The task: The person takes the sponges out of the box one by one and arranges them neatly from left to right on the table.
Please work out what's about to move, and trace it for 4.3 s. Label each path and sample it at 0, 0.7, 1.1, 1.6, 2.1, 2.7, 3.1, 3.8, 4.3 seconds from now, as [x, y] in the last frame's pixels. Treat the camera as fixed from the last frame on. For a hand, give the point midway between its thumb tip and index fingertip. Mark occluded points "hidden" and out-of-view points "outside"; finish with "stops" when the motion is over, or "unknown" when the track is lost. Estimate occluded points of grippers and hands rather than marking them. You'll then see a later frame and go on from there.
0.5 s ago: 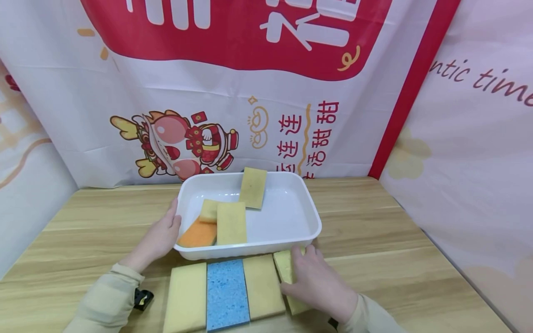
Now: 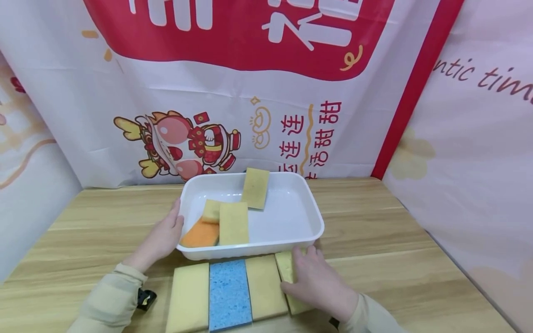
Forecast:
right hand: [284, 270] [286, 278] [286, 273] [286, 278] [288, 281] [288, 282] [287, 282] [286, 279] [287, 276]

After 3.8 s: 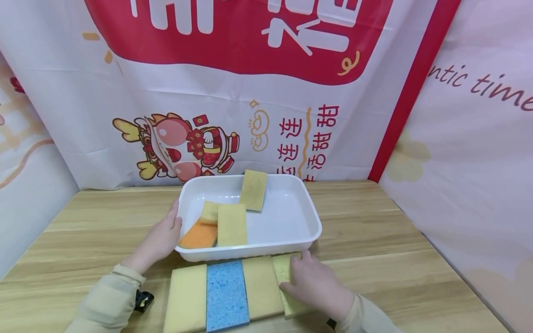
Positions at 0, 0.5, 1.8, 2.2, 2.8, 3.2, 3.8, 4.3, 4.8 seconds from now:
right hand: [284, 280] [285, 277] [238, 209] [224, 201] [217, 208] [212, 216] [213, 223] stops

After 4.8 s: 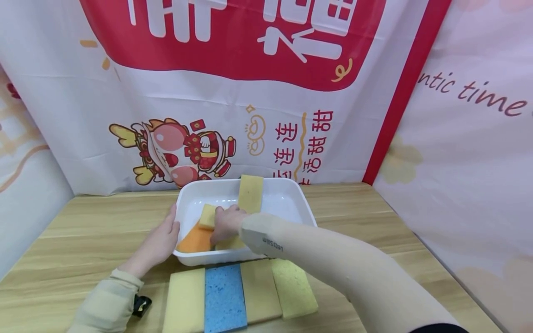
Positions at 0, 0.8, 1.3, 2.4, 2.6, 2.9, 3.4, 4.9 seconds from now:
right hand: [211, 228] [210, 227] [209, 227] [213, 225] [213, 226] [212, 224] [212, 225] [221, 224]

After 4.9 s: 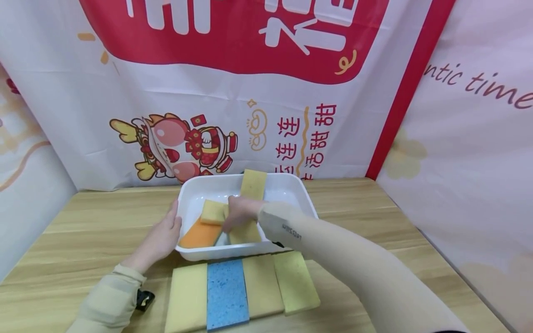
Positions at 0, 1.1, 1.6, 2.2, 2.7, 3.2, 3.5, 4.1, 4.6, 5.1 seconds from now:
plain yellow sponge: [242, 227] [253, 217] [256, 220] [257, 216] [270, 212] [283, 217] [282, 222] [281, 235] [284, 250] [293, 255]
right hand: [223, 220] [237, 215] [239, 217] [239, 213] [253, 207] [263, 207] [263, 210] [263, 221] [267, 236] [278, 239]

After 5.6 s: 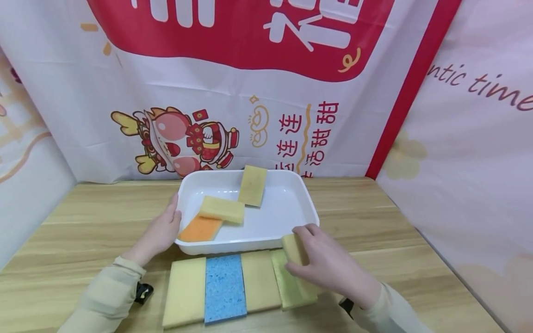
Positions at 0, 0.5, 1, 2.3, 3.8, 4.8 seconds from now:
plain yellow sponge: [301, 264] [310, 271] [318, 277] [323, 270] stops
right hand: [287, 245] [293, 251] [300, 256] [304, 252] [302, 248] [300, 249]

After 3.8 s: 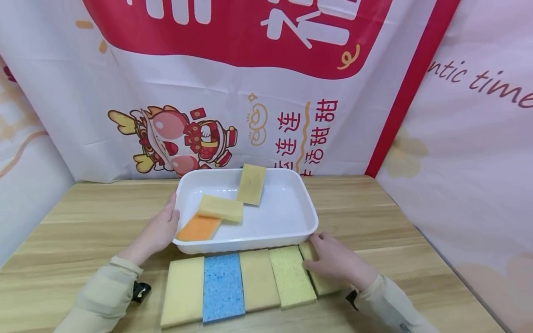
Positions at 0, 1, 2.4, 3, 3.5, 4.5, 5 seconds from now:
right hand: [301, 248] [299, 249] [305, 246] [319, 234] [285, 215] [251, 173] [241, 176]

